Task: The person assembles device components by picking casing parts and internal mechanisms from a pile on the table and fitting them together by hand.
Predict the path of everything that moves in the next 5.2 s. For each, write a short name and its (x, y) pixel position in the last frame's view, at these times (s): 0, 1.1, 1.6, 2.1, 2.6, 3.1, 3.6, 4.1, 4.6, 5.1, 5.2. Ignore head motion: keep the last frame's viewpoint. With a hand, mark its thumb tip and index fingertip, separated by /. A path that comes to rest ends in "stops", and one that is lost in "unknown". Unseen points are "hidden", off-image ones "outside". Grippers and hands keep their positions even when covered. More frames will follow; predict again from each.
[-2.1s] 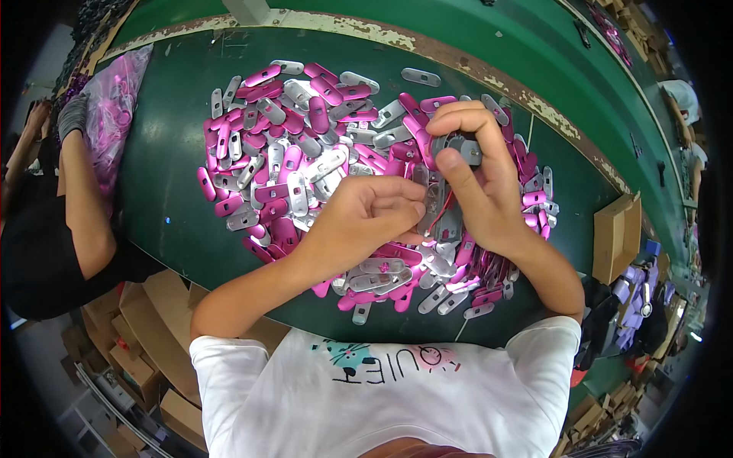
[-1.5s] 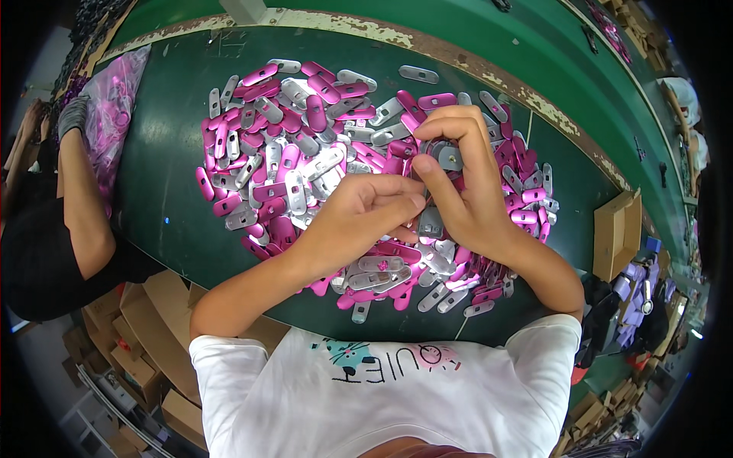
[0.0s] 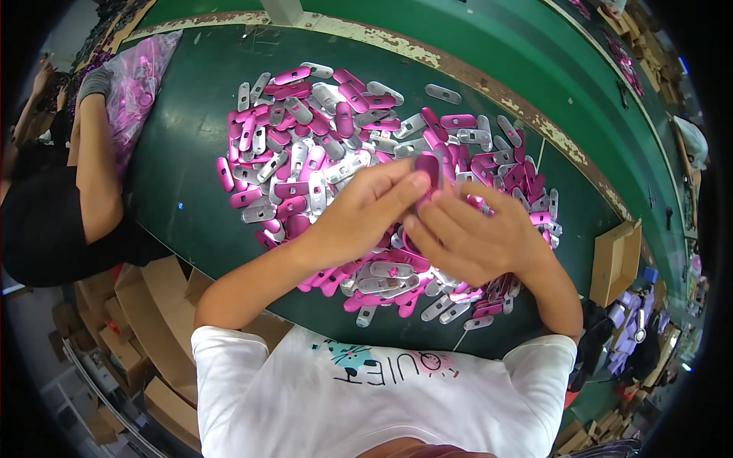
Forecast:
grey mini fan body with pink grille: (424, 197) (418, 216) (423, 229) (421, 243) (421, 242) (578, 71) (639, 130) stops
grey mini fan body with pink grille: hidden (543, 31) (543, 31) (543, 31) (543, 31) (543, 31) (555, 38) (416, 71) (409, 76) stops
pink and silver oval cover plate: (427, 175) (424, 200) (429, 210) (432, 230) (431, 226) hidden hidden hidden hidden hidden hidden
pink and silver oval cover plate: hidden hidden hidden hidden hidden hidden hidden hidden (382, 139) (340, 112) (343, 119)
left hand: (424, 174)/(437, 196) (431, 200)/(414, 205) (430, 192)/(441, 217) (436, 209)/(430, 238) (435, 207)/(440, 226) (393, 149)/(421, 141) (402, 198)/(414, 168) (414, 202)/(438, 174) (385, 147)/(384, 127) (336, 91)/(345, 82) (337, 96)/(353, 93)
right hand: (435, 232)/(417, 229) (439, 183)/(424, 169) (461, 210)/(455, 165) (461, 243)/(470, 235) (448, 235)/(456, 231) (569, 86)/(564, 83) (540, 46)/(545, 38) (426, 98)/(422, 89) (436, 158)/(437, 151) (399, 140)/(390, 130) (400, 141)/(401, 137)

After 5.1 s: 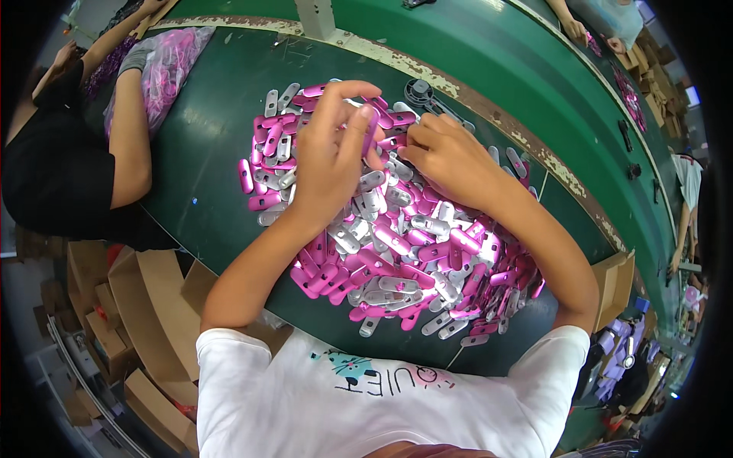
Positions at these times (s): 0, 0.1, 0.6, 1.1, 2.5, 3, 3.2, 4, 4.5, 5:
grey mini fan body with pink grille: hidden (419, 3) (419, 3) (419, 3) outside (539, 67) (540, 98) (479, 201) (469, 196) (482, 201)
pink and silver oval cover plate: (369, 131) (371, 137) (402, 151) (419, 164) (438, 211) (437, 203) (448, 216) (448, 221) (443, 208) (436, 193)
left hand: (368, 111)/(377, 102) (368, 114)/(382, 114) (405, 146)/(424, 122) (420, 160)/(426, 161) (441, 209)/(442, 214) (434, 189)/(444, 190) (437, 207)/(449, 200) (442, 213)/(448, 208) (445, 220)/(445, 204) (440, 223)/(440, 176)
right hand: (417, 163)/(409, 152) (418, 163)/(418, 160) (455, 140)/(448, 136) (437, 178)/(437, 170) (460, 15)/outside (530, 61)/(543, 58) (542, 77)/(543, 66) (460, 184)/(485, 168) (460, 183)/(468, 158) (467, 211)/(470, 181)

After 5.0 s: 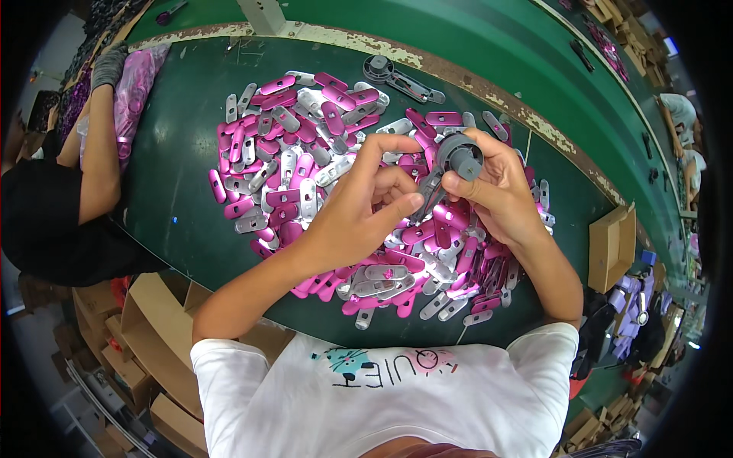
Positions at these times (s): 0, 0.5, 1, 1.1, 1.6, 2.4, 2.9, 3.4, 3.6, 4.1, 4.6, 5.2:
grey mini fan body with pink grille: (447, 173) (381, 189) (400, 206) (403, 204) (402, 207) (401, 186) (391, 186) (394, 191) (460, 69) (612, 95) stops
pink and silver oval cover plate: (409, 172) (397, 156) (425, 191) (426, 192) (421, 197) (444, 168) (422, 168) hidden hidden hidden hidden hidden
left hand: (418, 203)/(411, 153) (397, 157)/(428, 164) (420, 202)/(428, 194) (424, 205)/(426, 191) (427, 206)/(423, 193) (417, 208)/(411, 131) (411, 195)/(396, 152) (417, 200)/(402, 144) (397, 153)/(345, 76) (368, 142)/(370, 126) (396, 166)/(399, 152) (391, 159)/(390, 144)
right hand: (443, 186)/(443, 153) (434, 213)/(410, 210) (431, 195)/(404, 159) (431, 201)/(404, 160) (427, 184)/(415, 155) (461, 176)/(451, 156) (426, 195)/(424, 162) (427, 200)/(427, 173) (487, 72)/(482, 79) (443, 102)/(443, 93) (436, 172)/(431, 161) (444, 155)/(435, 145)

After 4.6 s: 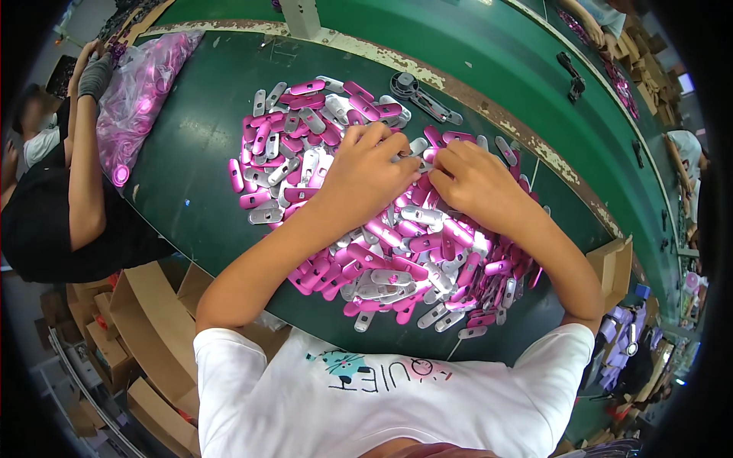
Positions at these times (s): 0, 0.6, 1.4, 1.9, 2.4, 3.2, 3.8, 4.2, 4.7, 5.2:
grey mini fan body with pink grille: hidden hidden hidden (352, 0) (352, 0) (459, 190) (450, 187) (453, 187) (417, 201) (433, 214)
pink and silver oval cover plate: hidden hidden (426, 178) (427, 175) (432, 203) (432, 207) (432, 214) (426, 199) (418, 180) (436, 211)
left hand: (410, 178)/(415, 165) (407, 170)/(408, 156) (425, 179)/(420, 173) (428, 182)/(431, 173) (432, 204)/(426, 207) (426, 189)/(440, 208) (436, 207)/(439, 214) (425, 209)/(420, 180) (415, 183)/(434, 193) (441, 225)/(440, 228)
right hand: (447, 188)/(443, 177) (457, 172)/(450, 162) (444, 177)/(447, 168) (437, 185)/(446, 180) (386, 31)/(361, 10) (460, 180)/(450, 144) (445, 183)/(452, 139) (446, 189)/(440, 175) (433, 237)/(413, 225) (442, 209)/(433, 186)

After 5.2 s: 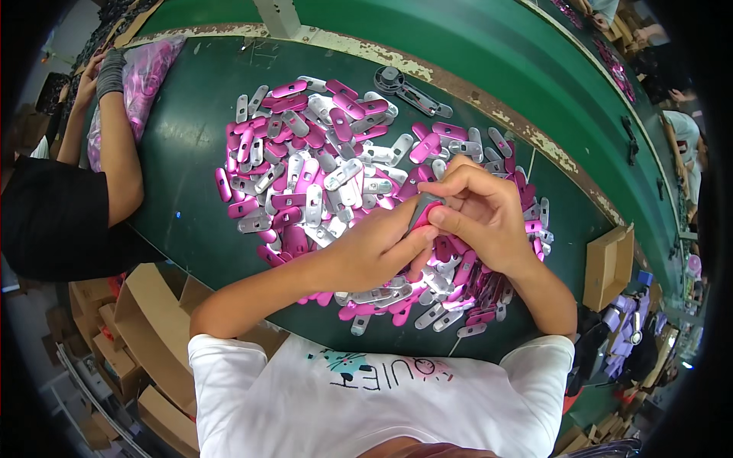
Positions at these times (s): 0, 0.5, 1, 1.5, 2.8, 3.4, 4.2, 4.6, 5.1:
grey mini fan body with pink grille: (419, 229) (430, 276) (430, 248) (557, 73) outside stops
pink and silver oval cover plate: (427, 216) (409, 248) hidden hidden hidden hidden hidden hidden hidden
pink and silver oval cover plate: hidden hidden hidden hidden (356, 120) (367, 120) (360, 121) (381, 129) (393, 153)
left hand: (432, 231)/(433, 233) (408, 261)/(425, 251) (407, 236)/(411, 238) (376, 188)/(372, 130) (353, 125)/(348, 118) (360, 129)/(359, 121) (358, 129)/(356, 116) (370, 137)/(369, 129) (389, 156)/(386, 127)
right hand: (433, 216)/(422, 192) (427, 275)/(418, 231) (415, 227)/(406, 205) (533, 83)/(537, 70) (412, 157)/(410, 143) (388, 164)/(388, 157) (402, 154)/(405, 144) (416, 142)/(411, 139) (406, 178)/(407, 165)

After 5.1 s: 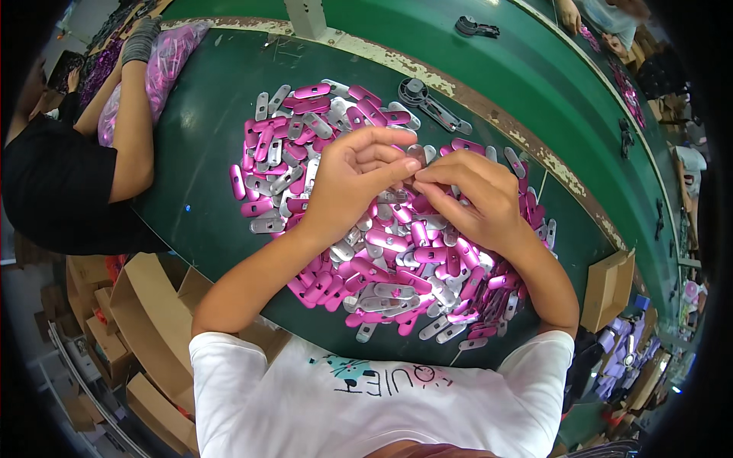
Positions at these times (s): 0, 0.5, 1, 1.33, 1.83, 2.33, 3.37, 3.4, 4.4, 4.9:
grey mini fan body with pink grille: (427, 104) (427, 104) (423, 103) (463, 168) (440, 177) (441, 172) (416, 210) (414, 208) (405, 224) (590, 97)
pink and silver oval cover plate: (415, 163) (426, 174) (413, 179) (423, 189) (428, 202) (426, 197) (422, 186) (420, 184) (417, 206) hidden
left hand: (411, 165)/(409, 137) (417, 170)/(420, 155) (409, 173)/(412, 161) (417, 182)/(420, 171) (422, 192)/(429, 181) (419, 191)/(403, 152) (422, 177)/(445, 189) (421, 177)/(444, 189) (414, 176)/(451, 175) (419, 179)/(431, 171)
right hand: (425, 188)/(428, 176) (428, 182)/(433, 168) (416, 104)/(415, 70) (461, 154)/(483, 123) (433, 169)/(465, 140) (443, 170)/(441, 154) (412, 212)/(404, 152) (411, 213)/(403, 155) (427, 232)/(418, 194) (580, 90)/(590, 93)

